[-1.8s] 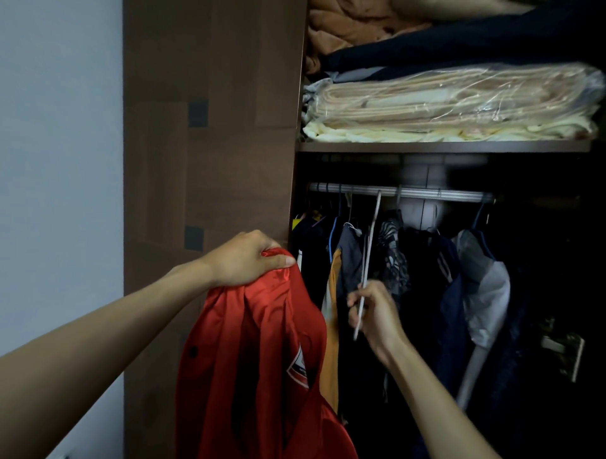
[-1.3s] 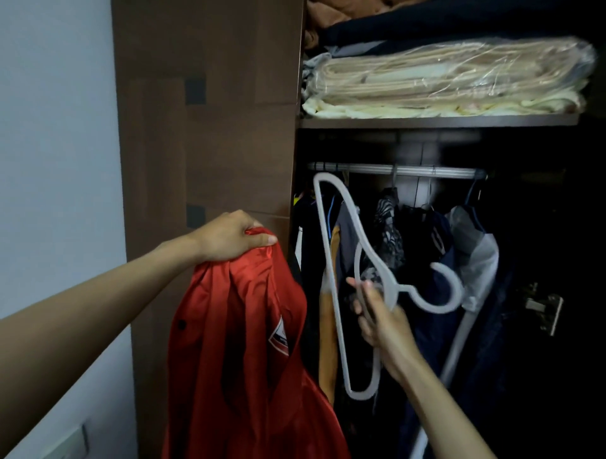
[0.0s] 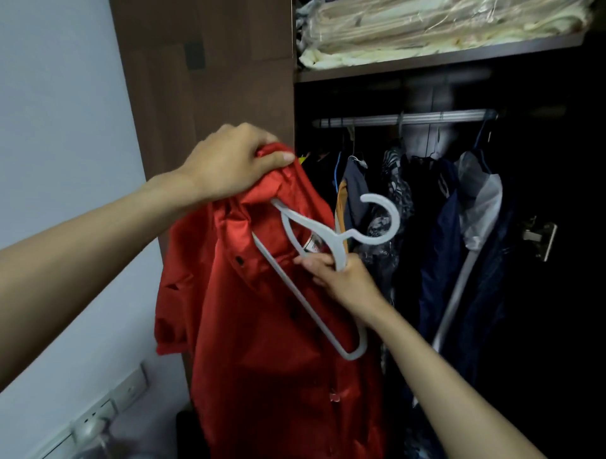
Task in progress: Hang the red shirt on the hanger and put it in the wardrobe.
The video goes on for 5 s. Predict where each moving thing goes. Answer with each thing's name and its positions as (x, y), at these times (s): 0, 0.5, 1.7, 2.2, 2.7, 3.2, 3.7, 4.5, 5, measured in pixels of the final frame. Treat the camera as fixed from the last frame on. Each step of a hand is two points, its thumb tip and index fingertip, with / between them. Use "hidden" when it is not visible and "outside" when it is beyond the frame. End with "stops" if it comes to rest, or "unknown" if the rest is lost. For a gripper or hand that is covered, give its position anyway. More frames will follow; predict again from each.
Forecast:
red satin jacket: (270, 326) (260, 345) (216, 345) (199, 338) (200, 342) (233, 341) (255, 365) (280, 351) (268, 351)
white plastic hanger: (317, 251) (339, 251) (309, 225) (300, 218) (270, 223) (242, 216) (279, 240) (283, 220) (298, 231)
left hand: (294, 154)/(277, 165) (308, 201)/(289, 207) (262, 182)/(252, 196) (248, 176)/(235, 201) (221, 183)/(211, 200) (190, 172)/(174, 182) (243, 200)/(227, 209) (242, 205)/(244, 222) (237, 253)/(246, 248)
right hand: (306, 262)/(297, 261) (326, 268)/(331, 271) (257, 324)/(270, 324) (250, 328)/(259, 330) (316, 320)/(309, 327) (362, 219)/(349, 225) (295, 224)/(287, 221) (294, 304)/(288, 291) (274, 278)/(278, 272)

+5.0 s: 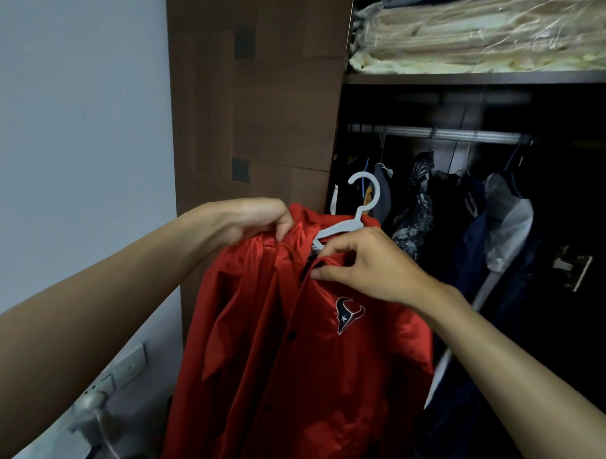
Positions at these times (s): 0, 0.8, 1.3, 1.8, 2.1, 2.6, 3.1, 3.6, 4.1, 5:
red satin jacket: (298, 345) (309, 352) (302, 360) (303, 365) (306, 371) (315, 373) (317, 381) (321, 386) (330, 388) (343, 363)
white plastic hanger: (339, 230) (350, 236) (351, 245) (350, 247) (357, 248) (361, 240) (366, 247) (371, 254) (370, 259) (355, 263)
left hand: (277, 244)/(283, 240) (310, 233)/(300, 229) (314, 230)/(296, 219) (312, 229)/(294, 218) (318, 232)/(297, 219) (324, 234)/(302, 221) (330, 241)/(308, 228) (336, 247)/(317, 237) (326, 257)/(320, 265) (297, 250)/(294, 266)
right hand: (311, 274)/(316, 268) (327, 301)/(317, 286) (337, 293)/(324, 280) (327, 309)/(312, 286) (330, 300)/(320, 276) (342, 288)/(339, 278) (342, 291)/(338, 281) (344, 295)/(347, 287) (365, 320)/(373, 301) (382, 219)/(377, 231)

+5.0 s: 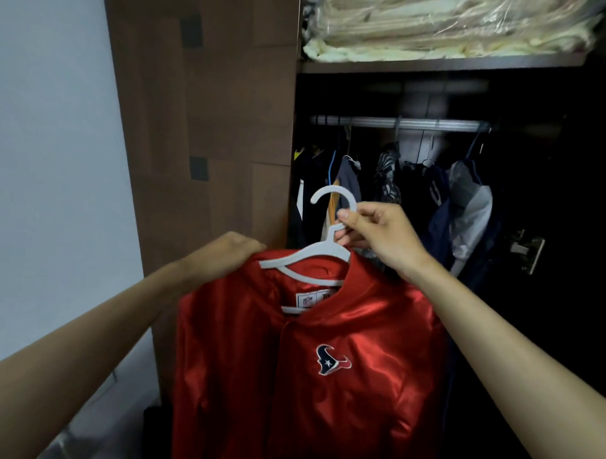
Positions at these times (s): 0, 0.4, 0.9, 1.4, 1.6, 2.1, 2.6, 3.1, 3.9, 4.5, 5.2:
red satin jacket: (308, 364) (329, 363) (346, 365) (334, 366) (318, 371) (381, 386) (414, 349) (351, 292) (346, 251) (357, 264) hidden
white plastic hanger: (317, 260) (334, 262) (358, 251) (362, 243) (366, 257) (409, 261) (445, 194) (377, 162) (373, 143) (382, 135) hidden
left hand: (258, 250)/(256, 267) (302, 235)/(300, 242) (324, 246)/(329, 240) (320, 248)/(318, 245) (327, 249)/(319, 249) (357, 249)/(360, 241) (337, 197)/(334, 192) (327, 169)/(322, 170) (327, 173)/(323, 167) (263, 202)/(256, 203) unknown
right hand: (342, 214)/(338, 226) (350, 215)/(348, 229) (368, 192)/(363, 210) (359, 259)/(360, 233) (388, 312)/(370, 294) (416, 296)/(399, 290) (427, 240)/(414, 254) (350, 198)/(347, 199) (353, 166)/(359, 167) (277, 203)/(281, 191) unknown

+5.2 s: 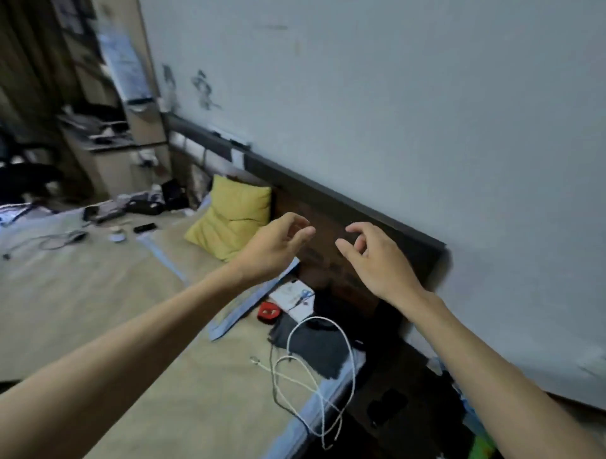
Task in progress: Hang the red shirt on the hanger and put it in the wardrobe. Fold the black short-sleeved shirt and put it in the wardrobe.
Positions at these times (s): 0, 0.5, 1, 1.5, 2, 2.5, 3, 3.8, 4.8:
left hand: (312, 229)/(308, 228) outside outside outside outside outside outside outside outside
right hand: (341, 239)/(347, 230) (54, 406)/(72, 384) outside outside outside outside outside outside outside/(2, 196)

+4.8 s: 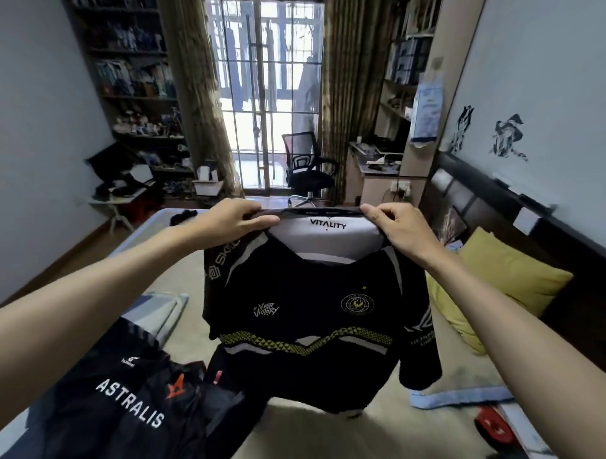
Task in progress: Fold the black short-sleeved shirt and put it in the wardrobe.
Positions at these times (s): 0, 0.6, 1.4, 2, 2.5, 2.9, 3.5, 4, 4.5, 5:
black Vitality jersey with yellow chevron: (317, 312) outside (316, 447) (307, 422) (308, 420) (308, 423) (316, 431) (324, 438) stops
left hand: (278, 218)/(253, 226) (199, 428)/(211, 410) (284, 415)/(274, 415) (281, 357)/(275, 346) (286, 349)/(285, 352) (286, 350)/(284, 345) (355, 437)/(352, 412) stops
right hand: (364, 205)/(390, 229) outside/(390, 450) (338, 424)/(349, 424) (323, 357)/(334, 363) (331, 356)/(328, 358) (329, 352)/(333, 354) (405, 422)/(406, 428) (393, 441)/(403, 426) (417, 400)/(420, 410) (431, 407)/(434, 407)

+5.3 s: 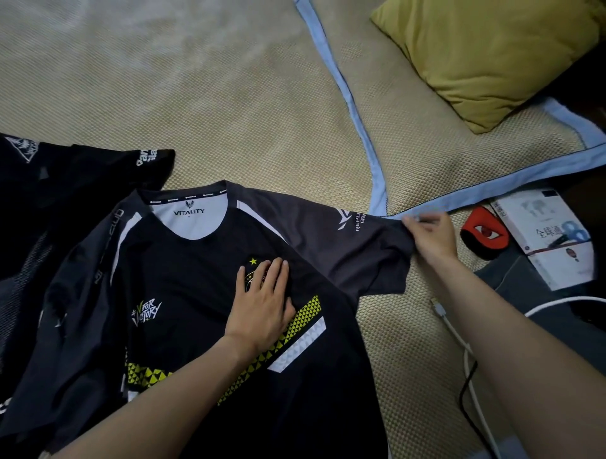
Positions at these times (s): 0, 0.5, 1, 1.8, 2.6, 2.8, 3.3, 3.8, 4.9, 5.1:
black Vitality jersey with yellow chevron: (213, 345) (213, 348) (203, 361) (213, 399) (198, 395) (193, 392) (184, 389) (166, 398) (274, 356) (289, 350)
left hand: (288, 299)/(278, 268) (287, 302)/(277, 271) (290, 303)/(280, 265) (60, 420)/(37, 400) outside outside outside outside (195, 215)/(201, 212) (217, 196)/(220, 199)
right hand: (401, 218)/(417, 220) (384, 283)/(391, 279) (396, 295)/(425, 285) (290, 389)/(314, 349) (38, 426)/(53, 379) (17, 410)/(30, 370) outside outside (364, 278)/(366, 272) (401, 253)/(393, 247)

